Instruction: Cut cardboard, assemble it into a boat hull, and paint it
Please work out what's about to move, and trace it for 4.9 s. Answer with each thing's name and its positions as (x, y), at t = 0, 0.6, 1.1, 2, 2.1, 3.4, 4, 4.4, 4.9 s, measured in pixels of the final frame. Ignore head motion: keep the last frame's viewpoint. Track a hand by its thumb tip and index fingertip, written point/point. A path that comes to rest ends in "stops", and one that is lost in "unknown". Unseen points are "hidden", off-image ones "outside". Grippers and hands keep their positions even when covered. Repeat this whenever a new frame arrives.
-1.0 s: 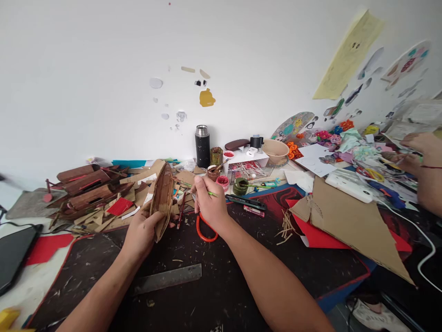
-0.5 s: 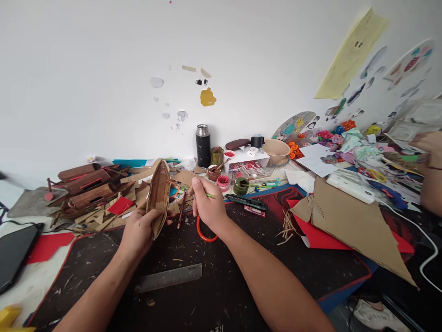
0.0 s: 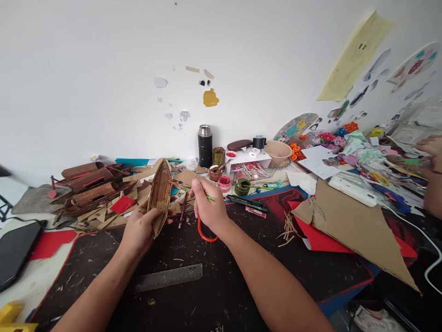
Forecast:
cardboard boat hull: (160, 197) (158, 197) (151, 196) (153, 196) (154, 196) (161, 201) (155, 196) (164, 197) (161, 192)
thin green paintbrush: (194, 190) (189, 201) (187, 199) (187, 195) (192, 193) (204, 184) (189, 193) (192, 189) (188, 194)
left hand: (168, 209)/(165, 203) (165, 208)/(163, 206) (159, 206)/(157, 203) (160, 207)/(160, 203) (162, 207)/(161, 201) (167, 210)/(168, 202) (161, 206)/(159, 200) (167, 209)/(166, 193) (168, 207)/(167, 202)
right hand: (194, 179)/(193, 197) (181, 193)/(184, 209) (184, 189)/(184, 207) (189, 181)/(186, 197) (196, 176)/(190, 195) (214, 167)/(204, 182) (202, 173)/(195, 193) (203, 173)/(196, 189) (188, 184)/(184, 199)

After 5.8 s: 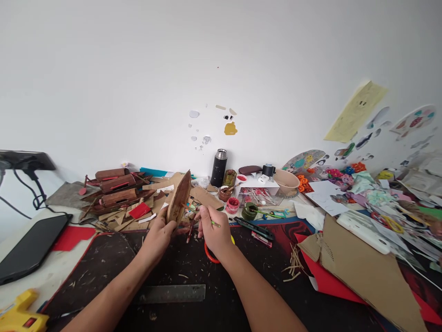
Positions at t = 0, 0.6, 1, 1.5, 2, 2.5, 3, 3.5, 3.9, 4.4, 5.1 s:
left hand: (184, 223)/(181, 206) (185, 224)/(183, 207) (185, 225)/(183, 208) (181, 221)/(180, 205) (184, 223)/(181, 208) (184, 224)/(184, 214) (182, 223)/(184, 216) (183, 225)/(185, 216) (180, 224)/(183, 217) (180, 225)/(182, 215) (183, 225)/(186, 217)

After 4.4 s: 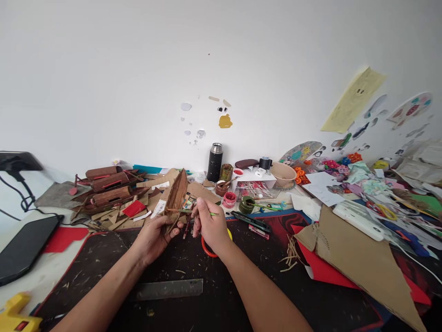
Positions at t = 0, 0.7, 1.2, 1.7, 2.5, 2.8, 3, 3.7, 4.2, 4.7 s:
thin green paintbrush: (193, 212) (192, 211) (200, 205) (193, 212) (191, 212) (200, 204) (195, 209) (198, 206) (201, 204) (199, 210)
right hand: (199, 197)/(194, 216) (198, 196)/(193, 215) (204, 194)/(197, 210) (198, 197)/(193, 216) (196, 199)/(191, 217) (206, 191)/(199, 208) (201, 194)/(195, 214) (203, 193)/(198, 211) (200, 195)/(196, 214) (196, 200)/(193, 216)

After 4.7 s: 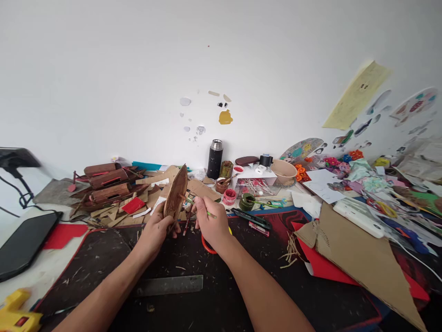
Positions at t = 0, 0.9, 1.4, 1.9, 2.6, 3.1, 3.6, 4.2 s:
thin green paintbrush: (199, 207) (195, 207) (195, 208) (202, 204) (197, 208) (196, 207) (204, 203) (205, 200)
right hand: (196, 197)/(193, 213) (190, 201)/(190, 216) (193, 200)/(191, 215) (196, 198)/(196, 210) (193, 199)/(192, 216) (193, 199)/(192, 215) (199, 196)/(198, 208) (202, 195)/(198, 202)

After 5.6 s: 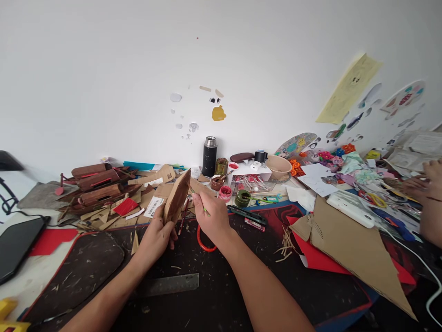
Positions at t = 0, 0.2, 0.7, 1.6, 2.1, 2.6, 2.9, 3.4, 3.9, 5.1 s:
cardboard boat hull: (178, 198) (178, 198) (177, 197) (172, 197) (169, 197) (166, 195) (164, 196) (150, 200) (153, 206) (146, 207)
left hand: (178, 222)/(172, 202) (179, 224)/(175, 204) (178, 223)/(174, 203) (175, 219)/(174, 209) (174, 210)/(172, 205) (161, 199)/(168, 197) (168, 203)/(172, 199) (168, 209)/(166, 203) (177, 210)/(176, 202) (172, 208)/(168, 194)
right hand: (194, 194)/(195, 206) (196, 193)/(195, 204) (194, 194)/(195, 207) (193, 190)/(192, 209) (191, 192)/(191, 211) (193, 192)/(190, 211) (194, 190)/(190, 208) (197, 187)/(191, 206) (199, 185)/(195, 204) (194, 190)/(191, 208)

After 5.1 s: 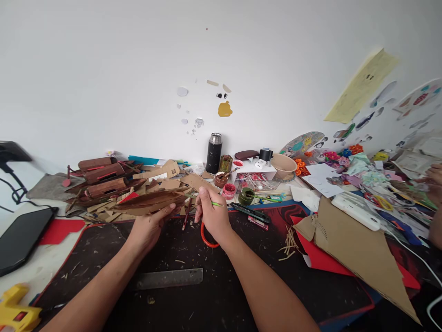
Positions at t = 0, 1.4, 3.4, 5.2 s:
cardboard boat hull: (152, 202) (154, 201) (155, 202) (161, 206)
right hand: (201, 187)/(196, 204) (202, 186)/(200, 203) (201, 188)/(201, 204) (206, 184)/(204, 200)

